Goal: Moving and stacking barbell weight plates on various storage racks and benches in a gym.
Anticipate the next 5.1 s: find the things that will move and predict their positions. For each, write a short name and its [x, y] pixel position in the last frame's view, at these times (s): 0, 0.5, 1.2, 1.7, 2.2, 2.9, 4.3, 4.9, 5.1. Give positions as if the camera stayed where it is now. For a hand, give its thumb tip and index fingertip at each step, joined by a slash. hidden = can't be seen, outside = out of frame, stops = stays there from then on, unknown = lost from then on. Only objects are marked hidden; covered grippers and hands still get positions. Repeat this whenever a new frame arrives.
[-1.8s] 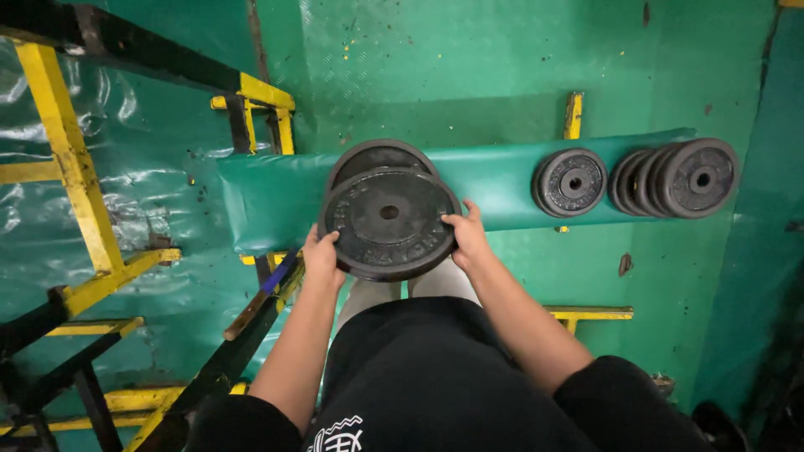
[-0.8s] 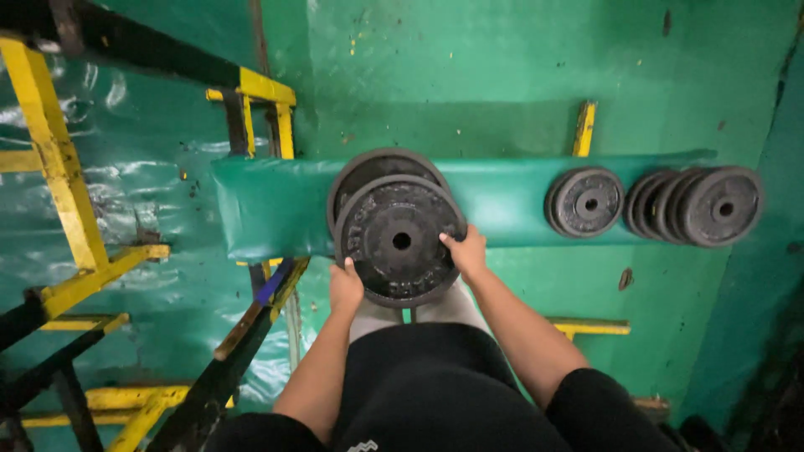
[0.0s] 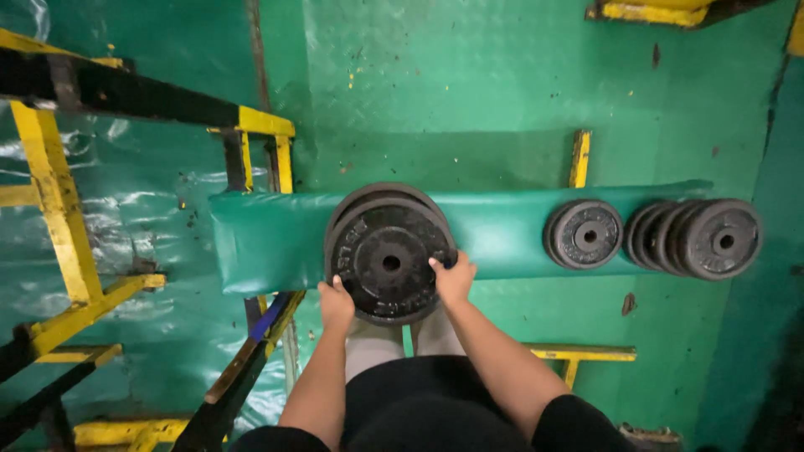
large black weight plate: [391, 264] [393, 263] [390, 260] [400, 235] stops
left hand: [336, 276]/[328, 285] [337, 277]/[328, 287] [348, 274]/[333, 283] [370, 243]/[346, 221] [373, 283]/[384, 227] [365, 240]/[376, 223] [408, 287]/[413, 225] [406, 326]/[443, 291] [429, 346]/[466, 320]
right hand: [431, 261]/[453, 252] [432, 261]/[454, 250] [424, 252]/[458, 231] [426, 259]/[459, 224] [425, 245]/[447, 237] [425, 248]/[457, 244] [418, 258]/[459, 235] [461, 344]/[496, 343] [458, 379]/[487, 383]

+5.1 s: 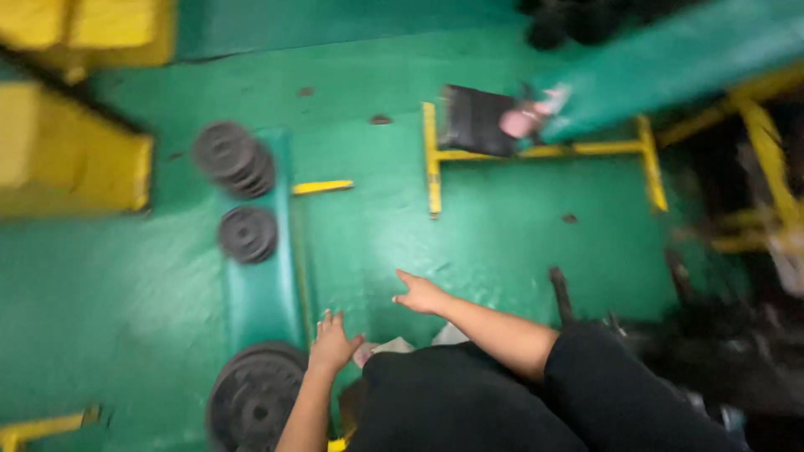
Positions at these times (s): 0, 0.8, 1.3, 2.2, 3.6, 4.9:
left hand: [364, 338]/[338, 309] [500, 321]/[495, 287] [555, 330]/[560, 301] [624, 415]/[625, 367] outside/[716, 432] outside
right hand: [395, 298]/[400, 266] [531, 315]/[541, 300] [573, 326]/[588, 312] [636, 400]/[649, 373] outside/[751, 441] outside

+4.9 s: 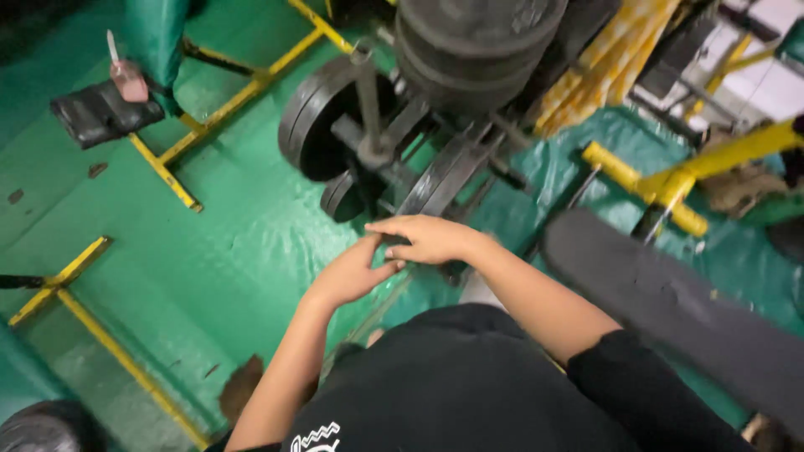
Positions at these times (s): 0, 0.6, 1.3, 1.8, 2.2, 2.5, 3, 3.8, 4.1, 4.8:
left hand: [401, 265]/[389, 232] [489, 148]/[462, 91] [474, 145]/[456, 93] [473, 149]/[452, 97] [485, 124]/[462, 98] [485, 121]/[464, 101] [479, 114]/[460, 84] [469, 127]/[448, 95] [469, 125]/[448, 97] [582, 16]/outside
right hand: [391, 253]/[366, 225] [486, 130]/[459, 87] [470, 131]/[435, 83] [476, 139]/[444, 75] [514, 129]/[471, 81] [522, 130]/[477, 80] [512, 120]/[468, 68] [487, 108]/[454, 86] [491, 112]/[456, 92] outside

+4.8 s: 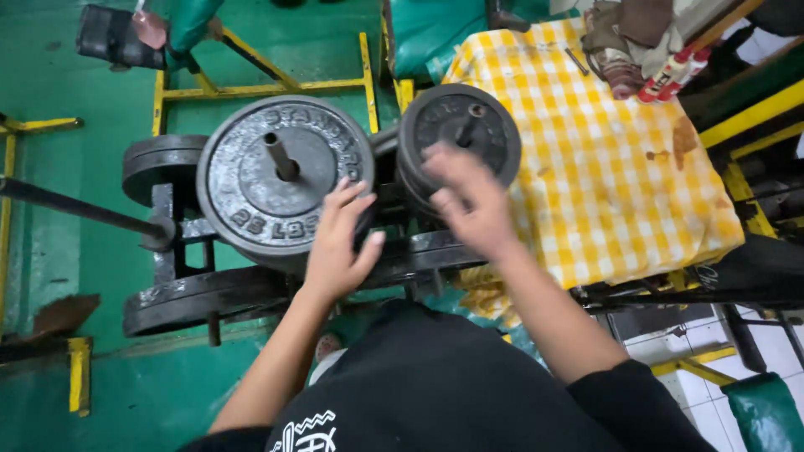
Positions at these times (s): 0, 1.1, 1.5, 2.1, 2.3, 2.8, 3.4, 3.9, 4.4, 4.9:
black 10 lb weight plate: [461, 138] [474, 135] [457, 86] [219, 124] [217, 125] [233, 130] [249, 153] [248, 157] stops
left hand: [377, 236]/[368, 196] [425, 138]/[418, 106] [390, 95]/[380, 44] [167, 149]/[112, 106] [171, 153]/[122, 113] [188, 153]/[148, 115] [211, 177]/[181, 147] [215, 181]/[192, 152] stops
right hand: [431, 198]/[432, 166] [517, 142]/[538, 114] [518, 96]/[551, 43] [296, 111]/[300, 57] [290, 115]/[292, 65] [301, 121]/[302, 78] [308, 142]/[307, 105] [307, 144]/[304, 112] [309, 148]/[301, 117] [308, 152]/[299, 122]

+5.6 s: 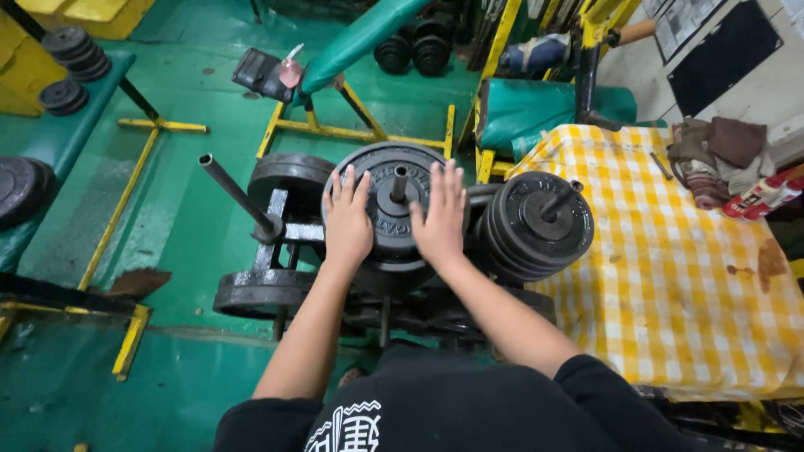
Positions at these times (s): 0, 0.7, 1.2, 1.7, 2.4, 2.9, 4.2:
small glossy black weight plate: [546, 215] [546, 215] [546, 215] [546, 215] [547, 205] [538, 208] [538, 167]
left hand: [359, 210]/[365, 173] [426, 265]/[417, 232] [538, 254]/[539, 181] [539, 255]/[528, 177] [507, 193]/[491, 168] [500, 191]/[491, 171] [456, 140]/[433, 87]
right hand: [419, 202]/[440, 165] [423, 264]/[428, 197] [538, 231]/[593, 199] [538, 231]/[598, 210] [571, 222]/[584, 211] [566, 224]/[576, 213] [610, 173]/[643, 124]

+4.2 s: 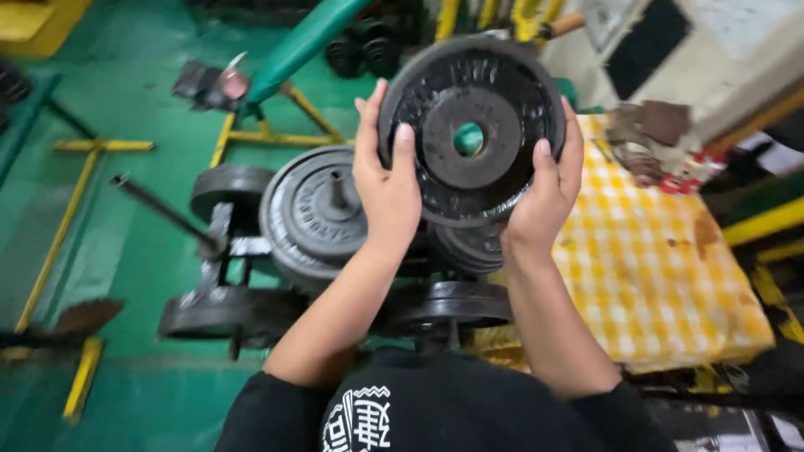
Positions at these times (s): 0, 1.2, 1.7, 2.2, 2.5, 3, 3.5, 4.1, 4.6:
small glossy black weight plate: [470, 137] [60, 202] [102, 202] [171, 227] [203, 241] [216, 251] [205, 252] stops
left hand: [407, 130]/[381, 87] [7, 217]/outside [54, 212]/[47, 196] [131, 232]/[128, 219] [166, 244]/[163, 234] [181, 258]/[177, 249] [194, 263]/[168, 250] [211, 280]/[173, 259] [259, 303]/[270, 308]
right hand: [537, 144]/[557, 101] [128, 181]/[128, 155] [162, 185]/[165, 164] [218, 216]/[222, 200] [243, 230]/[248, 216] [254, 239]/[259, 223] [227, 254]/[250, 222] [183, 290]/[204, 235] [283, 279]/[269, 264]

